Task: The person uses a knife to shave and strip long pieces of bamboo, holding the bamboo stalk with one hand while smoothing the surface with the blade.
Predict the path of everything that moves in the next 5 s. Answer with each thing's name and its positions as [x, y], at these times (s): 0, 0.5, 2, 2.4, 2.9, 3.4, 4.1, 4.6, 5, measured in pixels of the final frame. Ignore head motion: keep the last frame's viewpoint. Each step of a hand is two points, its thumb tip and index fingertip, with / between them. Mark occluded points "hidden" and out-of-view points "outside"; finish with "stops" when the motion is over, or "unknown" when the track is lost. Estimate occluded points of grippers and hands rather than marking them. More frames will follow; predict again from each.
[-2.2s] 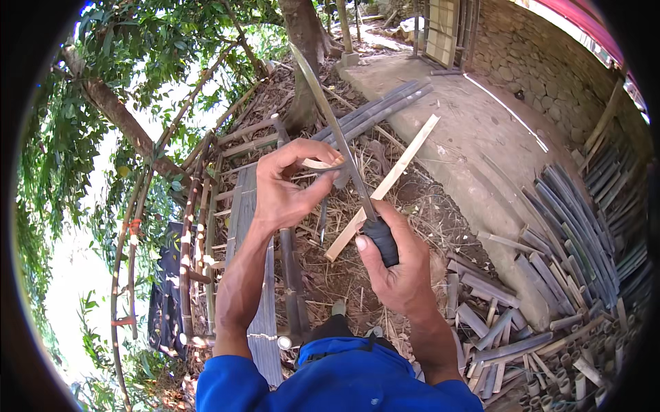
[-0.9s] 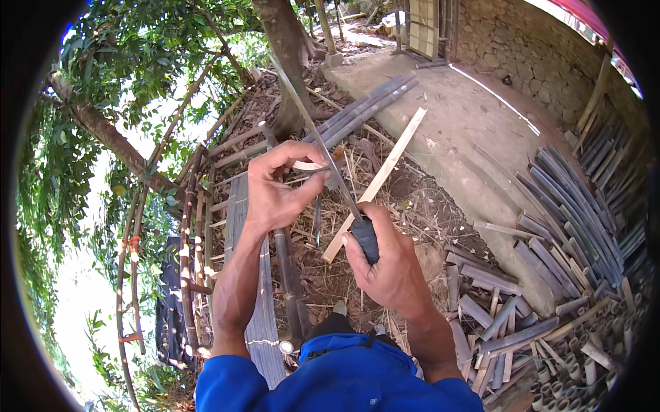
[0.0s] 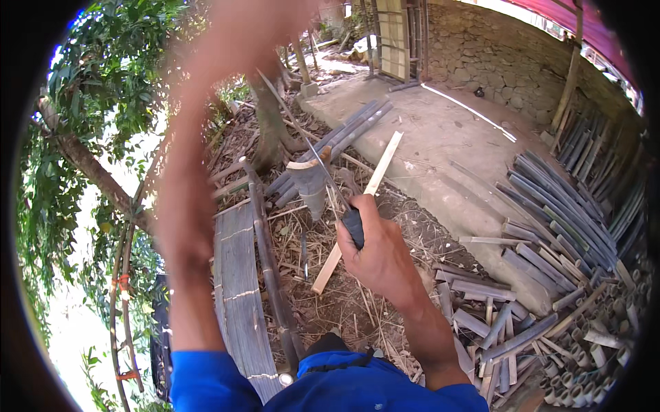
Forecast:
machete with black wrapped handle: [321, 165] [291, 167] [168, 167] [170, 178] [178, 173] [222, 181] [275, 153] [322, 140] [297, 157]
long dark split bamboo stalk: [310, 187] [269, 156] [181, 197] [187, 199] [189, 197] [197, 179] [222, 166] [236, 150] [277, 169]
left hand: [335, 46]/[309, 59] [282, 95]/[274, 83] [174, 183]/[162, 175] [177, 186]/[167, 177] [180, 184]/[169, 171] [202, 111]/[199, 124] [226, 128]/[221, 120] [228, 115]/[228, 103] [276, 154]/[265, 134]
right hand: [339, 223]/[351, 203] [294, 199]/[298, 193] [209, 223]/[203, 186] [209, 232]/[204, 195] [216, 223]/[215, 189] [240, 208]/[245, 184] [296, 178]/[304, 163] [329, 230]/[336, 204] [297, 222]/[315, 180]

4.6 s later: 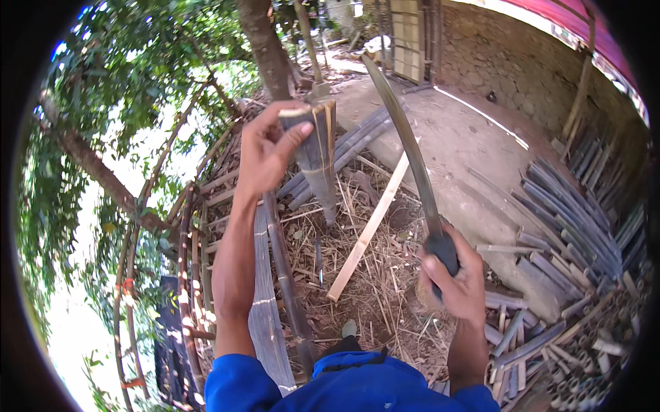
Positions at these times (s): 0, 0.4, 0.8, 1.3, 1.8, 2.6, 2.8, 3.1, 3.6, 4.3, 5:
machete with black wrapped handle: [417, 165] [401, 185] [405, 183] [444, 198] [435, 213] [419, 199] [430, 237] [467, 257] [494, 215] [488, 226] [440, 237]
long dark split bamboo stalk: [318, 165] [373, 192] [402, 195] [440, 206] [422, 192] [432, 189] [418, 174] [423, 174] [466, 223] [477, 230] [458, 217]
left hand: [311, 125]/[308, 110] [369, 175]/[364, 154] [398, 186]/[397, 167] [432, 197]/[438, 174] [446, 139]/[428, 134] [454, 164]/[451, 147] [440, 137]/[438, 120] [434, 127]/[433, 106] [471, 211]/[474, 198] [472, 219]/[481, 207] [484, 202]/[469, 203]
right hand: [422, 258]/[424, 231] [397, 252]/[419, 210] [404, 266]/[431, 225] [441, 261]/[454, 233] [432, 251]/[441, 241] [416, 237]/[426, 227] [432, 294]/[431, 281] [464, 346]/[465, 319] [476, 283]/[488, 257] [472, 285]/[486, 259] [423, 276]/[432, 265]

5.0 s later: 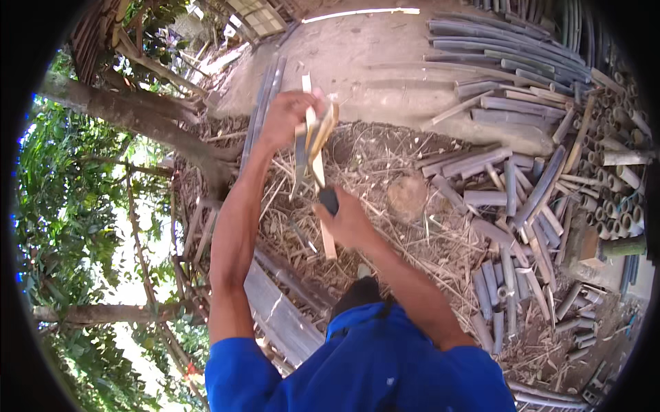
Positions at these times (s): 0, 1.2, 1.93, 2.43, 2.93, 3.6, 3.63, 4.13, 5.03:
machete with black wrapped handle: [312, 173] [320, 215] [220, 204] [187, 228] [215, 226] [216, 241] [224, 242] [219, 234] [329, 246]
long dark split bamboo stalk: [307, 147] [155, 215] [178, 231] [189, 231] [206, 236] [208, 252] [208, 251] [216, 244] [275, 231]
left hand: [318, 115]/[315, 124] [53, 199]/[55, 192] [75, 207]/[78, 201] [112, 192]/[117, 190] [125, 194]/[129, 194] [132, 211]/[136, 216] [132, 209]/[136, 214] [136, 200]/[141, 205] [265, 218]/[267, 218]
right hand: [320, 219]/[328, 200] [333, 244]/[333, 222] [248, 246]/[252, 227] [206, 256]/[212, 236] [228, 240]/[237, 228] [232, 258]/[237, 251] [237, 255]/[242, 248] [227, 238]/[233, 226] [336, 259]/[340, 249]

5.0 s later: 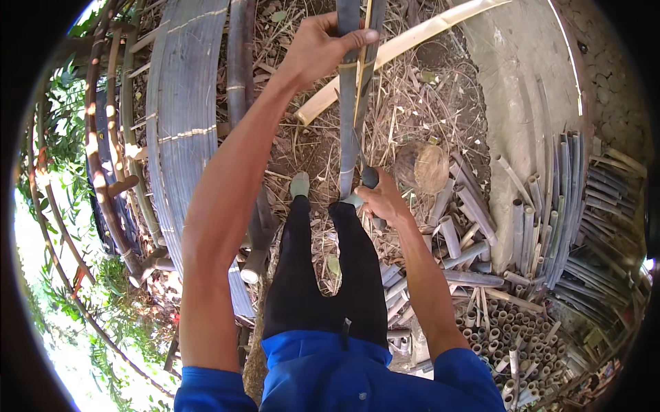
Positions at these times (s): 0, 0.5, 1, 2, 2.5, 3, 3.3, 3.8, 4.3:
machete with black wrapped handle: [362, 157] [377, 144] [356, 204] [447, 208] [490, 76] [580, 37] hidden hidden hidden
long dark split bamboo stalk: [355, 72] [378, 88] [395, 92] outside outside hidden hidden hidden hidden
narrow bamboo strip with pale inner face: hidden hidden hidden outside outside [342, 104] stops
left hand: [378, 41]/[366, 36] [423, 44]/[405, 47] [448, 47]/[435, 54] [433, 53]/[416, 75] [512, 3]/outside unknown
right hand: [358, 190]/[366, 172] [372, 178]/[378, 168] [350, 220]/[353, 223] [430, 225]/[437, 212] [465, 84]/[461, 85] [552, 36]/[532, 47] unknown

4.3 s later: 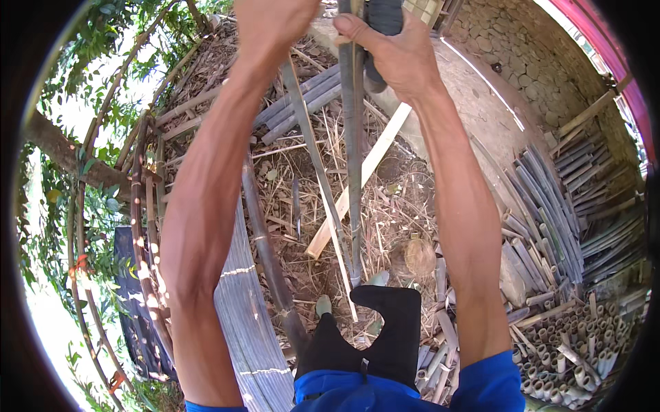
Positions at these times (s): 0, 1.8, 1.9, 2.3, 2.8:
machete with black wrapped handle: [385, 15] hidden hidden [386, 182] [434, 186]
long dark split bamboo stalk: [345, 124] hidden [364, 207] [367, 212] [354, 235]
left hand: outside [401, 164]/[385, 130] [380, 187]/[371, 180] [373, 143]/[373, 151] [286, 182]/[302, 196]

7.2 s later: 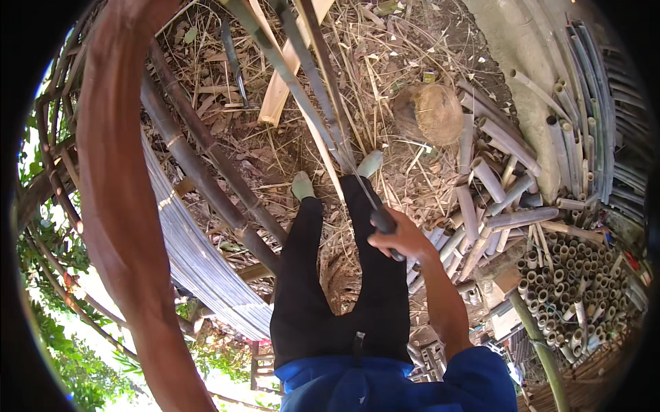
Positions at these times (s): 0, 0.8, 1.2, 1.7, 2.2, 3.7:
machete with black wrapped handle: [365, 188] [488, 50] [498, 65] [442, 53] [486, 79] [229, 137]
long dark split bamboo stalk: [304, 72] [209, 135] [216, 134] [285, 112] [222, 139] [108, 209]
right hand: [371, 240]/[372, 224] [460, 27]/[455, 30] [467, 44]/[463, 49] [395, 43]/[404, 46] [448, 63]/[449, 61] [211, 173]/[230, 149]

